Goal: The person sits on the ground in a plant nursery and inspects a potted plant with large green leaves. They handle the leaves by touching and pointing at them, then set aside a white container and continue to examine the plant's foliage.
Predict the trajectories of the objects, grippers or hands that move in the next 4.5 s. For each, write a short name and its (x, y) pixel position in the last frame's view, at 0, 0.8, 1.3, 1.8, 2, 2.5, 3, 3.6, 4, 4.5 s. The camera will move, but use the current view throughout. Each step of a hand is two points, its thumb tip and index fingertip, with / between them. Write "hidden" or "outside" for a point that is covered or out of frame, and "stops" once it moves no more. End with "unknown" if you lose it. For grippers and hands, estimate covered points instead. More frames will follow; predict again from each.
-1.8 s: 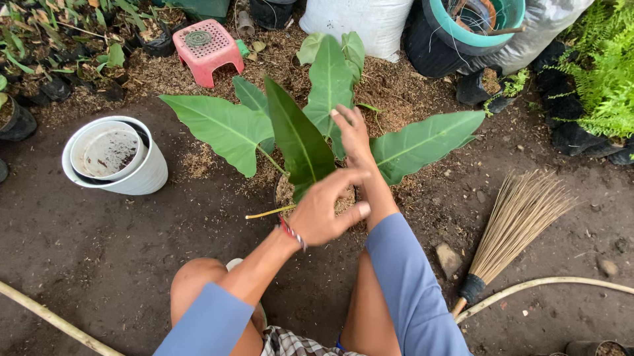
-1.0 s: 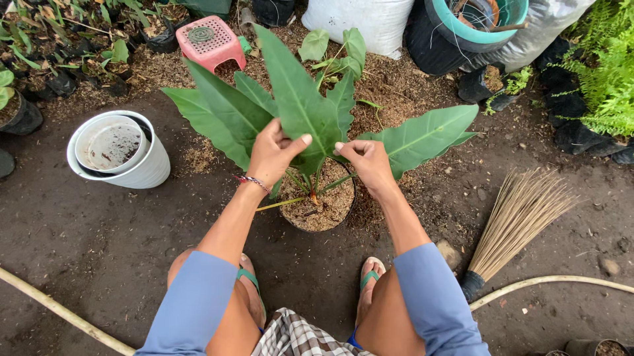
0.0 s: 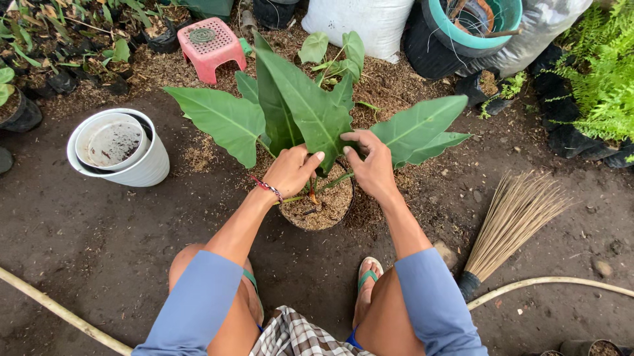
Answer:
left hand: (323, 154)/(314, 163) (304, 128)/(290, 156) (300, 131)/(300, 154) (293, 128)/(303, 148) (290, 129)/(299, 148) (288, 125)/(307, 134) (311, 145)/(317, 133) (295, 133)/(305, 124) (285, 127)/(293, 126) (286, 130)/(289, 148)
right hand: (346, 148)/(344, 138) (350, 151)/(348, 135) (331, 170)/(322, 126) (326, 176)/(317, 129) (328, 173)/(329, 124) (323, 177)/(316, 130) (327, 173)/(319, 127) (326, 175)/(313, 132) (324, 185)/(308, 138) (316, 190)/(301, 146)

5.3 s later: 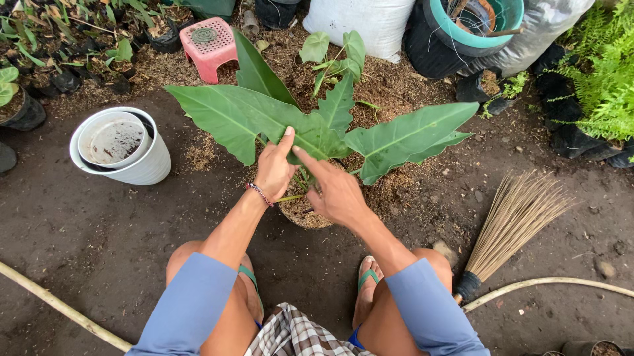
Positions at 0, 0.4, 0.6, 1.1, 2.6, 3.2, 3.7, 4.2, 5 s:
left hand: (287, 129)/(294, 147) (281, 127)/(287, 147) (280, 128)/(286, 145) (276, 126)/(286, 138) (276, 125)/(284, 142) (275, 125)/(287, 134) stops
right hand: (315, 190)/(300, 145) (329, 179)/(329, 134) (324, 185)/(323, 137) (327, 190)/(319, 143) (315, 192)/(300, 149) (318, 189)/(305, 149) (320, 184)/(307, 145) (322, 182)/(311, 141) (321, 190)/(312, 152)

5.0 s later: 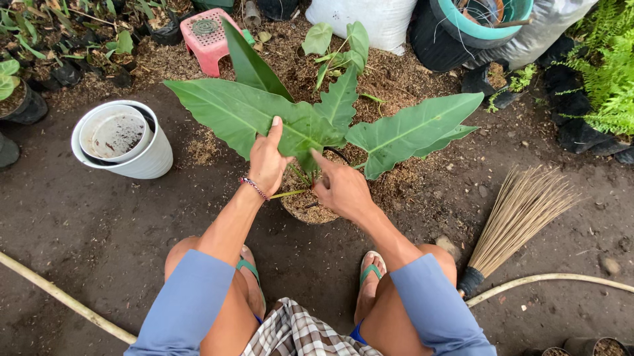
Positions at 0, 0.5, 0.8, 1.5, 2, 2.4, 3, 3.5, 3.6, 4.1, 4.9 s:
left hand: (275, 119)/(291, 132) (272, 118)/(292, 128) (272, 119)/(295, 124) (291, 128)/(299, 152) (289, 128)/(298, 152) (290, 126)/(295, 152) (284, 125)/(299, 146) (286, 126)/(293, 150) (282, 125)/(295, 144) (276, 123)/(293, 136) (282, 124)/(302, 139)
right hand: (322, 186)/(313, 148) (313, 181)/(311, 154) (314, 179)/(315, 139) (315, 171)/(314, 131) (316, 172)/(315, 133) (319, 171)/(320, 131) (318, 173)/(317, 133) (320, 170)/(323, 128) (319, 172)/(317, 133) (317, 173)/(312, 141) (321, 171)/(323, 130)

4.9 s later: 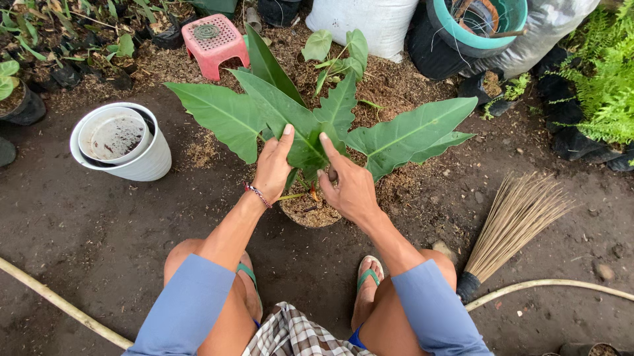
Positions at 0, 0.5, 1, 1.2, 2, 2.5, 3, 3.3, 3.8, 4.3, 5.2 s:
left hand: (284, 127)/(303, 142) (282, 127)/(299, 140) (276, 125)/(291, 134) (276, 123)/(292, 132) (279, 125)/(297, 139) (277, 124)/(296, 137) (279, 124)/(296, 134) (280, 125)/(296, 135) (283, 126)/(297, 137) (294, 130)/(301, 126) (329, 166)/(325, 141)
right hand: (322, 174)/(325, 134) (324, 176)/(327, 135) (324, 177)/(327, 139) (319, 181)/(316, 152) (313, 184)/(311, 146) (312, 190)/(306, 155) (324, 192)/(327, 186) (332, 203)/(332, 197) (325, 193)/(325, 187) (327, 208)/(323, 203) (378, 150)/(379, 152)

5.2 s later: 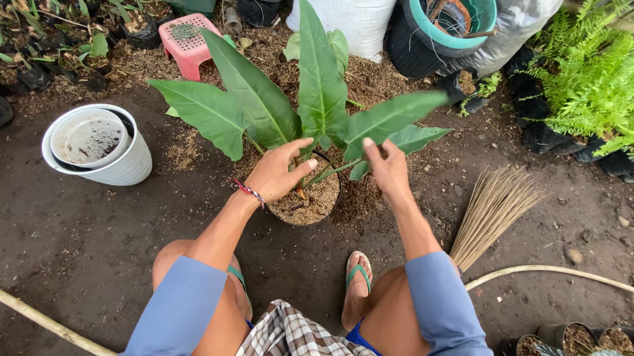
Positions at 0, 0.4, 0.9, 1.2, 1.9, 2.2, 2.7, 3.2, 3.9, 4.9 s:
potted plant with large green leaves: (302, 141) (300, 141) (300, 142) (298, 143) (300, 142) (300, 143) (300, 143) (299, 143) (322, 137) (343, 135)
left hand: (316, 164)/(311, 138) (323, 167)/(319, 143) (325, 159)/(316, 134) (324, 138)/(323, 128) (340, 176)/(335, 166) (342, 176)/(334, 168) (340, 173)/(336, 161) (339, 176)/(335, 167) (345, 178)/(335, 170) (334, 164)/(330, 157)
right hand: (364, 146)/(365, 148) (372, 150)/(376, 147) (371, 164)/(379, 152) (365, 159)/(363, 158) (360, 162)/(363, 154) (371, 152)/(363, 161) (362, 158)/(361, 156) (362, 158)/(362, 154) (387, 145)/(379, 158) (370, 145)/(363, 153)

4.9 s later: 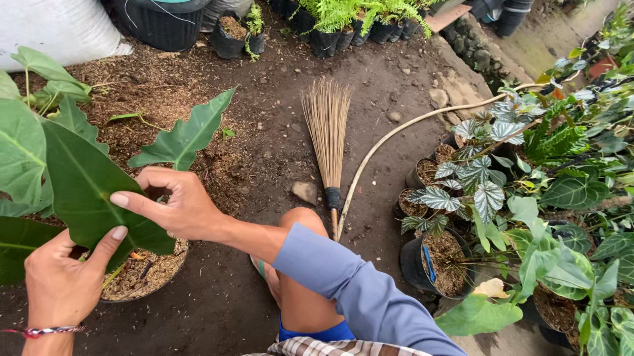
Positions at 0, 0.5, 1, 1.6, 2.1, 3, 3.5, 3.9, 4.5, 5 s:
potted plant with large green leaves: (94, 203) (91, 200) (85, 201) (78, 203) (60, 238) (57, 240) stops
left hand: (119, 232)/(112, 226) (110, 230)/(100, 226) (78, 230)/(75, 227) (53, 236)/(40, 239) (79, 233)/(68, 229) (97, 252)/(91, 238) (98, 255)/(93, 242) (100, 256)/(97, 242) (89, 257)/(87, 241) (79, 251)/(77, 239)
right hand: (124, 199)/(131, 205) (114, 210)/(123, 210) (108, 230)/(127, 221) (106, 232)/(114, 221) (130, 219)/(147, 216) (145, 198)/(157, 208) (144, 193)/(143, 185) (154, 177)/(149, 188) (145, 198)/(145, 199) (154, 189)/(164, 144)

